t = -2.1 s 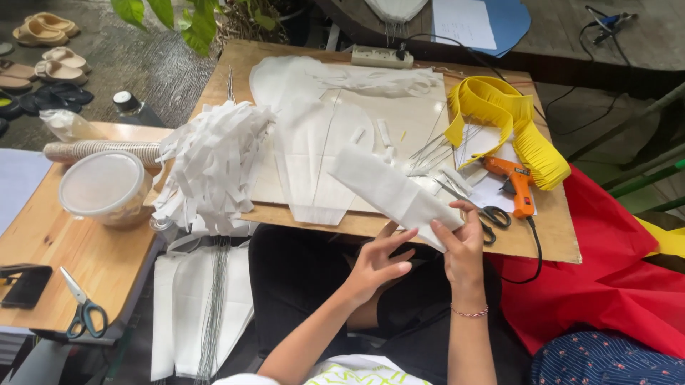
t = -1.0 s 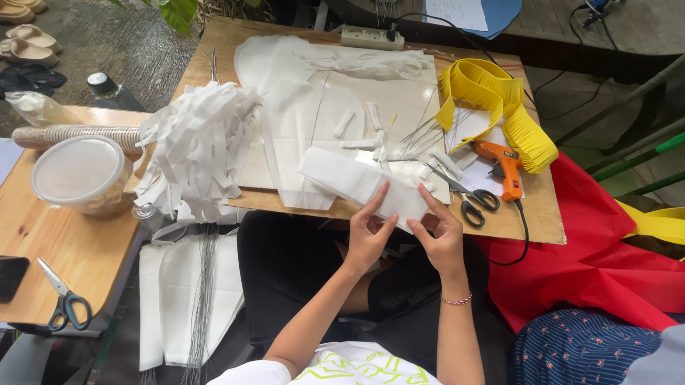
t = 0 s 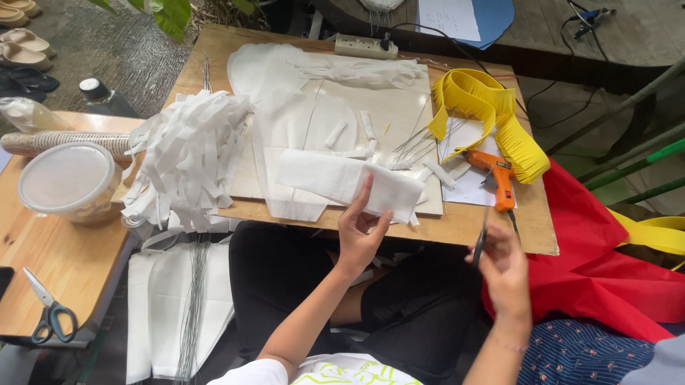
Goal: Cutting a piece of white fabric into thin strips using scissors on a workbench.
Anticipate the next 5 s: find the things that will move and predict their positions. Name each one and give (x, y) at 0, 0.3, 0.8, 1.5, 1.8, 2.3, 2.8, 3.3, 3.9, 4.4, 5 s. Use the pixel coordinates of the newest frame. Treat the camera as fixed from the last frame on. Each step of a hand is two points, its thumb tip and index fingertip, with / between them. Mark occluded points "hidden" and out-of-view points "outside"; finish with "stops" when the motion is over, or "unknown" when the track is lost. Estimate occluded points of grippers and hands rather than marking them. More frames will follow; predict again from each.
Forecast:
folded white fabric: (351, 183) (371, 197) (372, 211) (361, 211) (360, 210) (361, 206) (362, 205) (366, 207) (369, 206) (366, 202) (369, 198)
black-handled scissors: (482, 237) (417, 266) (417, 267) (408, 262) (406, 258) (408, 250) (408, 245) (411, 242) (413, 235) (416, 225) (420, 218)
left hand: (391, 213)/(370, 177) (412, 230)/(391, 192) (414, 242)/(391, 202) (403, 241)/(379, 206) (400, 239)/(377, 204) (401, 239)/(379, 202) (400, 236)/(378, 197) (402, 237)/(383, 197) (405, 238)/(389, 199) (400, 232)/(385, 193) (406, 232)/(390, 191)
right hand: (475, 250)/(488, 229) (406, 286)/(402, 261) (404, 283)/(404, 255) (402, 277)/(395, 257) (398, 277)/(392, 263) (400, 276)/(393, 260) (397, 273)/(391, 256) (401, 268)/(391, 251) (401, 256)/(394, 242) (405, 249)/(398, 239) (410, 234)/(403, 224)

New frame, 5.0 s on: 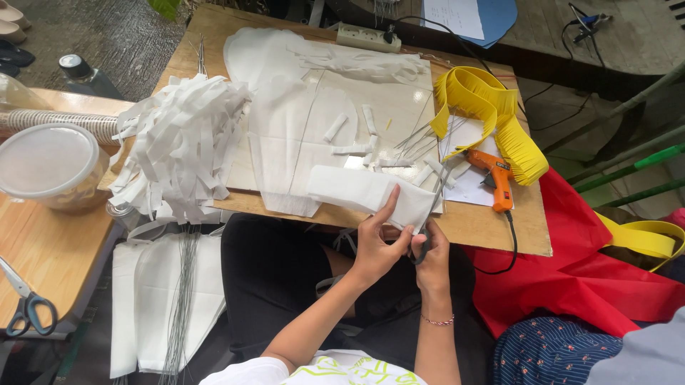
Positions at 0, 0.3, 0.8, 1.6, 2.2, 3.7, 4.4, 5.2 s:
folded white fabric: (372, 195) (359, 193) (381, 195) (374, 200) (378, 202) (379, 206) (378, 210) (376, 179)
black-handled scissors: (428, 217) (436, 215) (469, 215) (480, 208) (465, 229) (417, 271) (418, 263) (419, 219)
left hand: (408, 230)/(395, 188) (398, 224)/(380, 183) (402, 223)/(406, 200) (402, 237)/(400, 209) (406, 233)/(397, 197) (412, 240)/(402, 204) (410, 240)/(399, 205) (410, 205)/(396, 165)
right hand: (417, 232)/(407, 222) (420, 234)/(418, 220) (419, 225)/(444, 220) (434, 215)/(453, 211) (429, 237)/(442, 227) (404, 288)/(399, 246) (402, 285)/(396, 253) (406, 247)/(395, 229)

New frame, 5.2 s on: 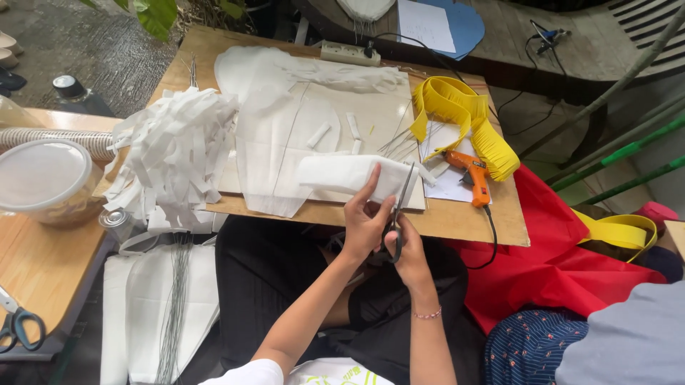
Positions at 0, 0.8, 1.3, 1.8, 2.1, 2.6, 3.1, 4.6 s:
folded white fabric: (358, 176) (360, 149) (358, 145) (356, 146) (352, 148) (353, 150) (347, 147) (372, 139)
black-handled scissors: (399, 212) (403, 173) (400, 165) (399, 163) (397, 163) (405, 170) (441, 149) (439, 112)
left hand: (391, 199)/(375, 163) (392, 167)/(379, 134) (388, 163)/(376, 132) (390, 164)/(377, 131) (387, 164)/(372, 132) (385, 170)/(369, 140) (375, 161)/(371, 134) (392, 140)/(387, 144)
right hand: (388, 237)/(378, 224) (393, 177)/(385, 187) (392, 169)/(385, 183) (387, 166)/(388, 180) (386, 164)/(385, 178) (396, 164)/(392, 175) (420, 153)/(431, 154) (413, 140)/(422, 125)

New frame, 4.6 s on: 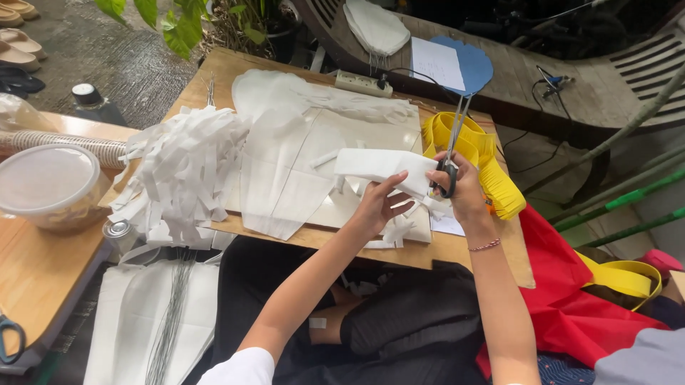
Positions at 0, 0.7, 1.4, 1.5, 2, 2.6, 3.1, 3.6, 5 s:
folded white fabric: (385, 169) (379, 151) (384, 167) (385, 167) (380, 168) (380, 173) (382, 174) (381, 176) (375, 181)
black-handled scissors: (453, 148) (440, 208) (471, 156) (472, 155) (478, 186) (420, 223) (422, 221) (419, 218) (420, 199)
left hand: (406, 172)/(398, 175) (416, 164)/(400, 158) (405, 177)/(394, 178) (399, 178)/(392, 180) (409, 183)/(400, 181) (415, 190)/(405, 190) (418, 199)/(410, 193) (414, 201)/(406, 193) (413, 202)/(403, 200)
right hand: (426, 173)/(435, 159) (425, 224)/(418, 212) (434, 171)/(449, 165) (435, 170)/(451, 165) (461, 177)/(463, 177) (402, 238)/(403, 225) (406, 236)/(406, 225) (406, 231)/(402, 223) (406, 200)/(405, 211)

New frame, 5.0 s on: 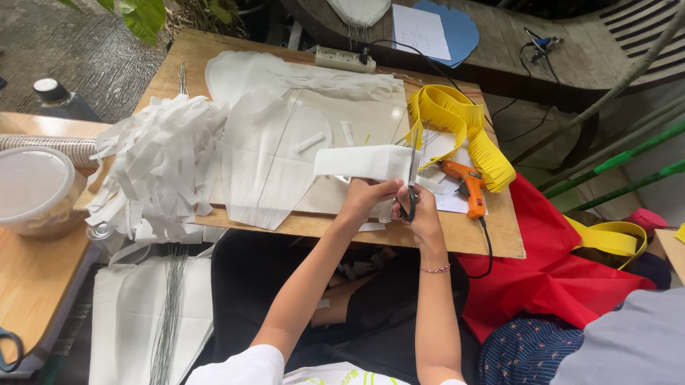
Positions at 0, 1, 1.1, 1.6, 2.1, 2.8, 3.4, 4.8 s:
black-handled scissors: (412, 180) (443, 163) (444, 163) (409, 213) (414, 207) (413, 198) (411, 195) (419, 184)
left hand: (405, 183)/(395, 182) (396, 174)/(381, 170) (393, 175)/(381, 173) (401, 167)/(393, 168) (407, 177)/(402, 180) (402, 174)/(399, 178) (400, 175)/(397, 178) (406, 185)/(401, 192)
right hand: (398, 181)/(398, 192) (411, 176)/(427, 167) (410, 177)/(426, 168) (390, 226)/(391, 217) (396, 218)/(399, 210) (398, 212)/(395, 207) (397, 207)/(396, 206) (406, 191)/(402, 197)

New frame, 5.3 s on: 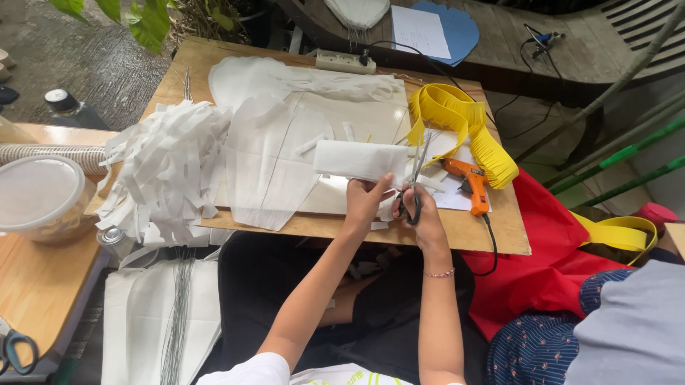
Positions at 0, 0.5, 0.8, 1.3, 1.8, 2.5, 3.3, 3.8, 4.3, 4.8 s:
folded white fabric: (361, 161) (378, 168) (370, 164) (378, 165) (375, 166) (374, 169) (374, 174) (375, 171) (378, 178) (383, 176)
black-handled scissors: (415, 182) (452, 182) (437, 200) (414, 208) (412, 207) (414, 196) (415, 188) (417, 185) (447, 176) (453, 173)
left hand: (394, 173)/(387, 173) (406, 187)/(390, 178) (398, 178)/(386, 173) (407, 184)/(400, 184) (406, 183)/(399, 182) (406, 186)/(400, 192) (402, 189)/(394, 193) (406, 192)/(396, 195) (404, 193)/(384, 184) (386, 180)/(377, 180)
right hand: (407, 184)/(399, 190) (417, 188)/(433, 182) (418, 209)/(422, 194) (397, 224)/(398, 206) (394, 223)/(397, 213) (399, 210)/(395, 204) (407, 197)/(398, 201) (408, 193)/(402, 204) (412, 188)/(428, 177) (418, 186)/(435, 176)

